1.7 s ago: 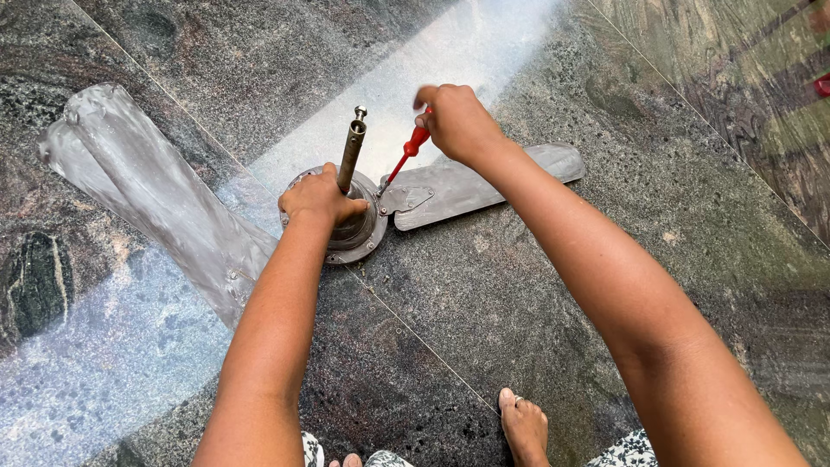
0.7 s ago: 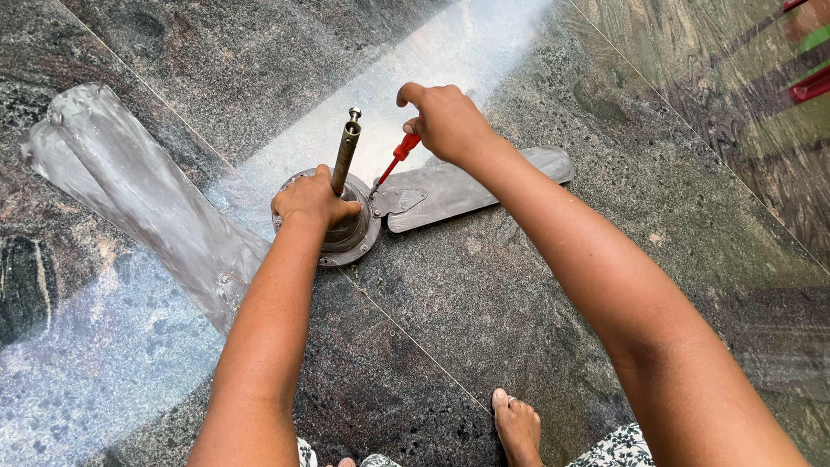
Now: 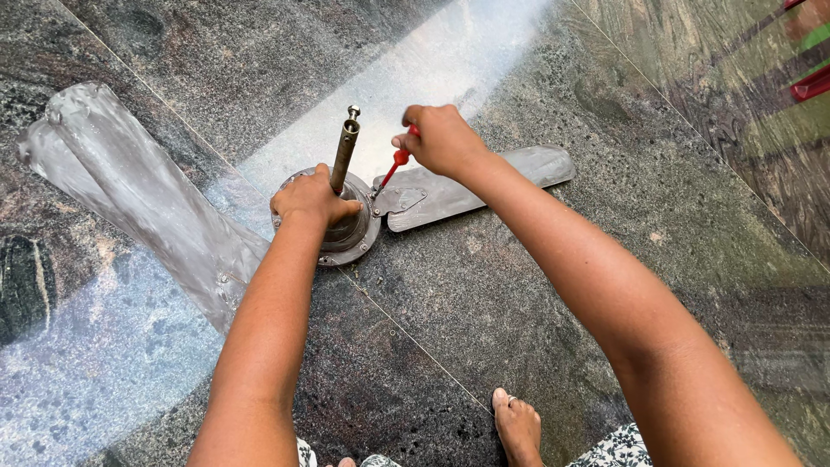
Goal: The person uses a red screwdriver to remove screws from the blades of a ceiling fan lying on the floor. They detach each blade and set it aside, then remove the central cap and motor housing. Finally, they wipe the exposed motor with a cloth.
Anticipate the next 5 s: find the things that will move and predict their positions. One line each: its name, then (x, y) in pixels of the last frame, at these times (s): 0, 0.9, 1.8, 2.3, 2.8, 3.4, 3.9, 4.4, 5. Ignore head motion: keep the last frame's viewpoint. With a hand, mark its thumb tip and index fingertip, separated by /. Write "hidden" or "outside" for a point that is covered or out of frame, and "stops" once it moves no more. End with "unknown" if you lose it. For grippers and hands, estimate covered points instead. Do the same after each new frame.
red screwdriver: (399, 158) (399, 155) (422, 188) (417, 215) (432, 220) (427, 214) (426, 206) (412, 192) (413, 197)
right hand: (394, 136)/(407, 130) (383, 196)/(395, 191) (400, 234)/(409, 223) (410, 237)/(421, 237) (449, 231)/(455, 218) (441, 218)/(444, 207) (443, 211)/(441, 200) (436, 189)/(435, 186) (433, 200)/(431, 192)

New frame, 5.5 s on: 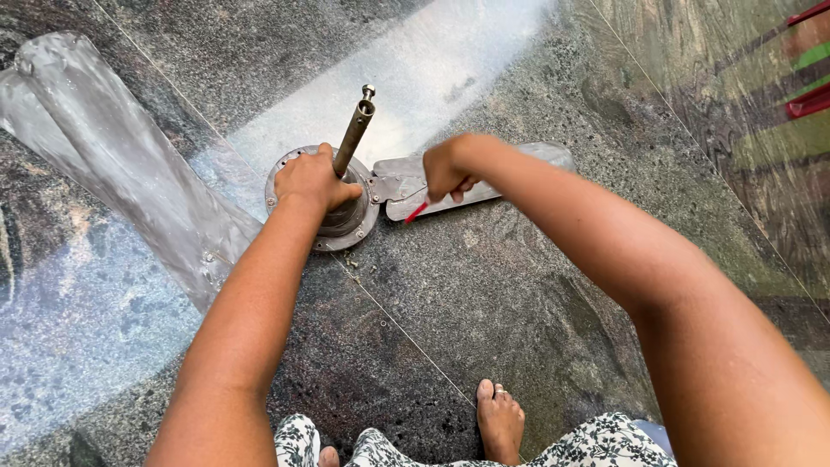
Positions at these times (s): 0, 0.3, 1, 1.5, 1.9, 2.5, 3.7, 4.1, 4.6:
red screwdriver: (418, 211) (416, 182) (407, 181) (406, 183) (401, 189) (388, 195) (413, 187) (406, 183) (405, 200)
grey fan blade: (477, 189) (477, 189) (477, 189) (477, 189) (477, 189) (471, 175) (436, 112) (445, 118) (477, 144)
left hand: (360, 193)/(328, 167) (359, 193)/(327, 167) (360, 193)/(329, 168) (361, 194)/(328, 169) (358, 199)/(330, 171) (358, 200)/(328, 172) (347, 222)/(345, 182) (334, 227)/(349, 178) (320, 227)/(358, 176)
right hand: (432, 198)/(455, 197) (439, 181)/(460, 184) (425, 181)/(444, 184) (426, 180)/(445, 179) (424, 186)/(441, 184) (422, 200)/(418, 195) (430, 191)/(441, 194) (428, 182)/(432, 183) (423, 197)/(435, 208)

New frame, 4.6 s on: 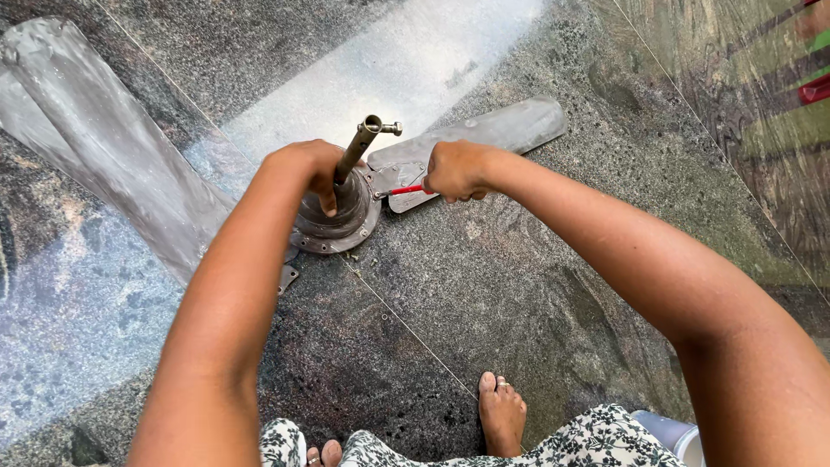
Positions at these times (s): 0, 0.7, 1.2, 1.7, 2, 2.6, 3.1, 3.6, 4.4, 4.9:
red screwdriver: (409, 189) (410, 185) (405, 186) (397, 194) (395, 193) (413, 167) (422, 162) (415, 168) stops
fan motor with downrod: (337, 210) (331, 211) (329, 212) (331, 209) (340, 199) (364, 194) (347, 200) (343, 197) (347, 200) (351, 200)
small screw: (376, 196) (371, 199) (370, 200) (372, 203) (379, 196) (390, 184) (378, 198) (373, 201) (383, 210) (386, 210)
left hand: (325, 218)/(363, 167) (356, 192)/(339, 164) (355, 194)/(342, 167) (354, 193)/(339, 160) (367, 185)/(341, 147) (373, 135)/(367, 118) (342, 138)/(342, 122) (328, 142)/(337, 114) (330, 143)/(328, 116) (330, 132)/(336, 116)
right hand: (427, 186)/(439, 197) (430, 182)/(439, 184) (426, 184)/(437, 182) (422, 191)/(432, 181) (421, 205)/(431, 203) (423, 167)/(434, 148) (438, 125)/(451, 128) (447, 159)/(434, 154) (442, 143)/(425, 136) (437, 134)/(419, 110)

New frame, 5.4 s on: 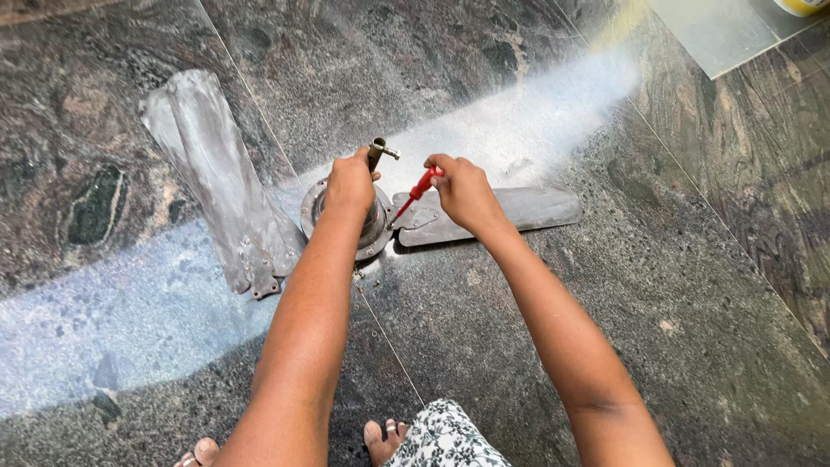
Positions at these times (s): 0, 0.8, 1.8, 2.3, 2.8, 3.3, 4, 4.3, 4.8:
red screwdriver: (416, 192) (418, 196) (413, 184) (407, 180) (408, 182) (409, 185) (406, 190) (411, 190) (440, 205)
left hand: (363, 167)/(369, 158) (363, 172)/(367, 152) (363, 169)/(367, 150) (358, 169)/(369, 150) (357, 173)/(369, 148) (356, 172)/(368, 148) (356, 174)/(366, 152) (357, 172)/(366, 153) (372, 184)/(352, 153)
right hand: (431, 178)/(427, 162) (427, 181)/(425, 174) (428, 168)/(425, 167) (425, 168)/(423, 151) (424, 180)/(425, 171) (436, 185)/(427, 169) (424, 193)/(427, 181) (443, 192)/(425, 185) (469, 214)/(467, 201)

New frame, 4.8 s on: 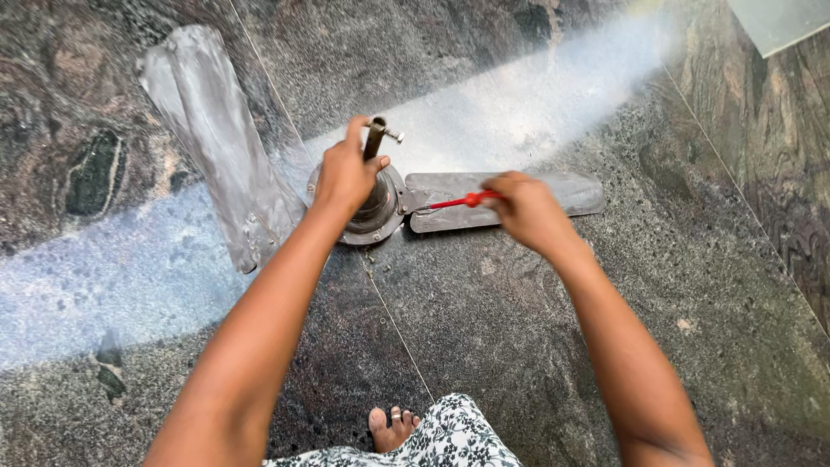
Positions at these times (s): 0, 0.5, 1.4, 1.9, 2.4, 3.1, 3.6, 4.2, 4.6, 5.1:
red screwdriver: (464, 200) (473, 275) (427, 268) (441, 289) stops
grey fan blade: (485, 201) (485, 201) (485, 201) (485, 201) (485, 201) (485, 201) (485, 201) (457, 49) (132, 74) (204, 142)
fan motor with downrod: (368, 204) (343, 197) stops
left hand: (385, 160)/(365, 126) (400, 221)/(403, 209) (378, 262)/(380, 260) (344, 280)/(353, 252) (362, 290)/(369, 264) (390, 325)/(374, 287) (385, 284)/(375, 260) (403, 147)/(404, 158) (155, 183)/(169, 178) (241, 254)/(248, 254)
right hand: (487, 200)/(485, 186) (504, 283)/(498, 276) (438, 272)/(436, 266) (405, 273)/(403, 257) (394, 285)/(373, 258) (426, 276)/(416, 257) (469, 220)/(463, 223) (502, 74)/(493, 60) (265, 106)/(259, 68) (406, 173)/(401, 158)

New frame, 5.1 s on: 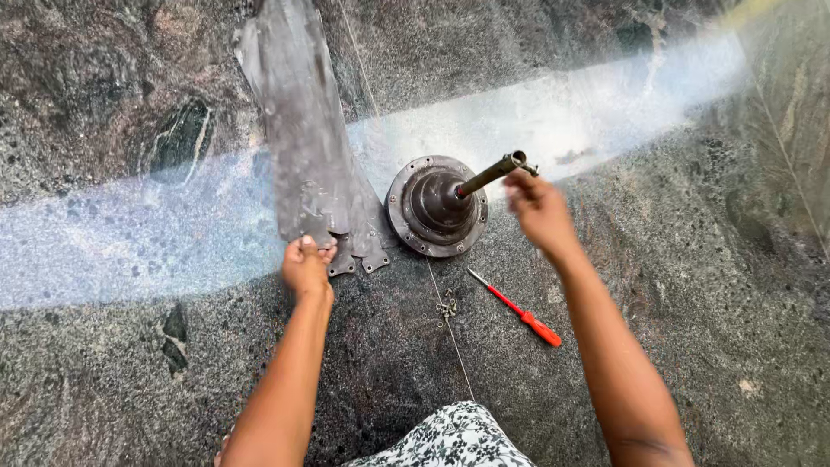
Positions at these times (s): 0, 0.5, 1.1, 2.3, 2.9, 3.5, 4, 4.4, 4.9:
steel downrod bolt: (530, 169) (530, 169) (522, 166) (525, 171) (536, 169) (456, 289) stops
left hand: (308, 238)/(313, 239) (367, 239)/(338, 215) (504, 176)/(488, 184) (494, 184)/(484, 192) (493, 182)/(478, 193) (497, 176)/(480, 189) (453, 234)/(432, 162) (451, 230)/(443, 169) (424, 254)/(409, 172)
right hand: (507, 191)/(503, 173) (441, 222)/(466, 164) (524, 156)/(515, 175) (535, 164)/(521, 187) (534, 172)/(541, 173) (455, 297)/(460, 289) (455, 237)/(480, 183) (445, 228)/(467, 188) (457, 220)/(482, 166)

